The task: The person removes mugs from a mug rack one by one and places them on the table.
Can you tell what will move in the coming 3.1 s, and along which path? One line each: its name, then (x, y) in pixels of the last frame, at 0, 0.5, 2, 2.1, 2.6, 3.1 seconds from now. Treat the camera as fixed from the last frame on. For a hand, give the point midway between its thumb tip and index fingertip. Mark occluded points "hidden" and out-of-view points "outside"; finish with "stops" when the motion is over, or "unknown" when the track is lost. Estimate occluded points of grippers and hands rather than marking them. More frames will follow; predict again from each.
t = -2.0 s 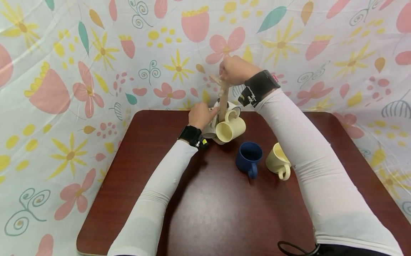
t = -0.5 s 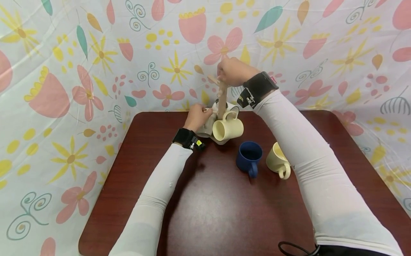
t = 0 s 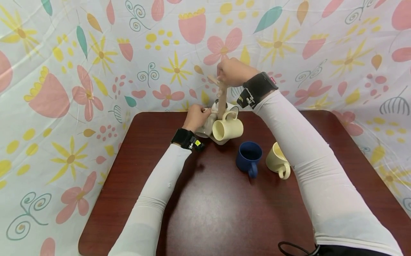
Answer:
beige mug: (205, 126) (205, 126) (204, 122) (204, 122) (198, 124) (198, 132)
left hand: (212, 113) (211, 113) (205, 118) (205, 119) (203, 128) (203, 140)

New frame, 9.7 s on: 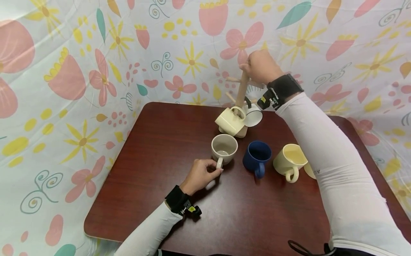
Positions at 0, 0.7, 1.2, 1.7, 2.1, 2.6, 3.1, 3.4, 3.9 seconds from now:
pale yellow mug: (230, 122) (227, 120) (225, 117) (224, 116) stops
left hand: (228, 170) (227, 170) (227, 170) (228, 171) (228, 172) (229, 172) (229, 172) (226, 165) (223, 135)

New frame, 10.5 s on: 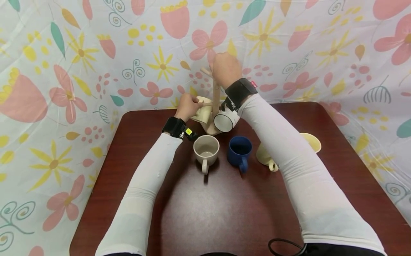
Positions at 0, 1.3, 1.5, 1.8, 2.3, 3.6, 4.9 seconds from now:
pale yellow mug: (202, 112) (197, 102) (195, 102) (193, 103) (190, 105) (184, 105) (179, 118)
left hand: (208, 103) (202, 108) (200, 108) (199, 110) (196, 112) (191, 119) (186, 133)

